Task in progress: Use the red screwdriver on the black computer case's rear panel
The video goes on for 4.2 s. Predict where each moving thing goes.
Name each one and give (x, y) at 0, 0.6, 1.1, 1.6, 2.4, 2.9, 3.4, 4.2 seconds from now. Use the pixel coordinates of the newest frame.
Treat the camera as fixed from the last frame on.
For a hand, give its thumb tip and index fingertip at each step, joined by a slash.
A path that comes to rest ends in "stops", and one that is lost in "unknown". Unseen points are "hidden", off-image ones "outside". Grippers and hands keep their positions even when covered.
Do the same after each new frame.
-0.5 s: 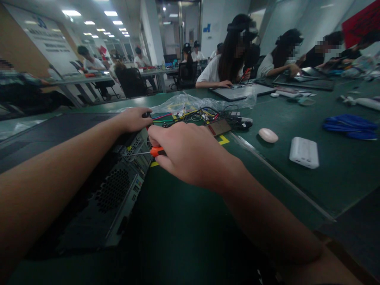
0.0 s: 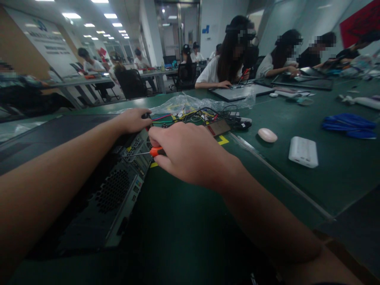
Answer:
right hand: (162, 147)/(157, 148) (158, 150)/(160, 149) (160, 152)/(153, 146) (161, 149)/(155, 147) (161, 148)/(156, 148) (157, 149)/(159, 149) (161, 149)/(150, 143) (160, 145)/(151, 145)

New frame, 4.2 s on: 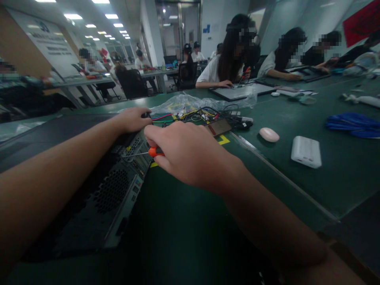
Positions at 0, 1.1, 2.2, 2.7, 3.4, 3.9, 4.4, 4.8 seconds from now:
right hand: (160, 144)/(150, 144) (156, 151)/(149, 142) (159, 145)/(155, 148) (159, 145)/(156, 149) (152, 148)/(162, 154) (163, 144)/(153, 145) (162, 144)/(156, 147) (163, 145)/(156, 147)

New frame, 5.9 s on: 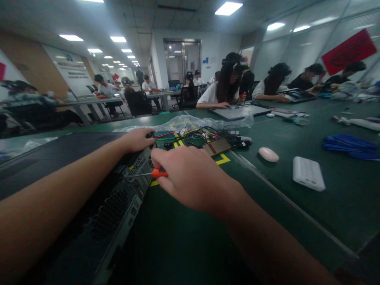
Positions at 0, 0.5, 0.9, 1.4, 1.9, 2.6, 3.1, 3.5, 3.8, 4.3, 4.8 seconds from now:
right hand: (163, 170)/(161, 172) (163, 169)/(162, 173) (161, 170)/(161, 172) (160, 171)/(164, 174) (155, 173)/(161, 173) (159, 171)/(149, 164) (160, 172)/(149, 167) (160, 172)/(153, 169) (158, 169)/(156, 169) (153, 169)/(160, 176) (162, 170)/(155, 167)

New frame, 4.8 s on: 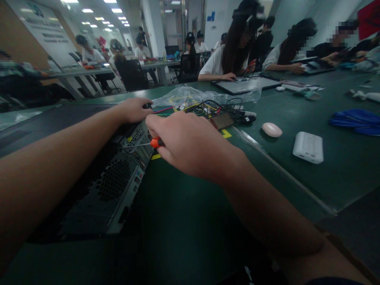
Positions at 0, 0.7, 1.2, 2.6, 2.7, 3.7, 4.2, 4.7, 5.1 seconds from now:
right hand: (163, 140)/(156, 138) (162, 139)/(156, 136) (163, 139)/(158, 139) (162, 141)/(157, 138) (162, 140)/(157, 138) (161, 137)/(155, 136) (158, 139)/(161, 144) (162, 141)/(154, 132) (162, 138)/(152, 132)

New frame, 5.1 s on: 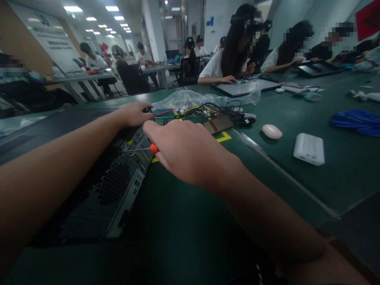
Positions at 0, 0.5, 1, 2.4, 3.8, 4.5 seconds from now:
right hand: (161, 142)/(151, 135) (158, 145)/(159, 145) stops

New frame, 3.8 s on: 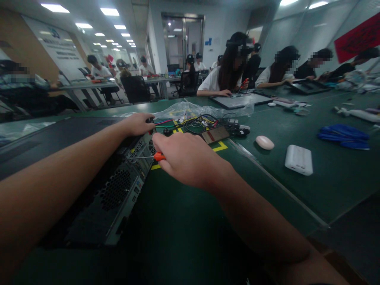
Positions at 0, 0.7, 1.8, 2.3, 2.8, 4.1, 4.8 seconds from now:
right hand: (163, 151)/(160, 150) (163, 151)/(159, 151) (160, 158)/(161, 151) (164, 153)/(161, 152) (164, 153)/(162, 152) (157, 159)/(159, 150) (163, 155)/(162, 152)

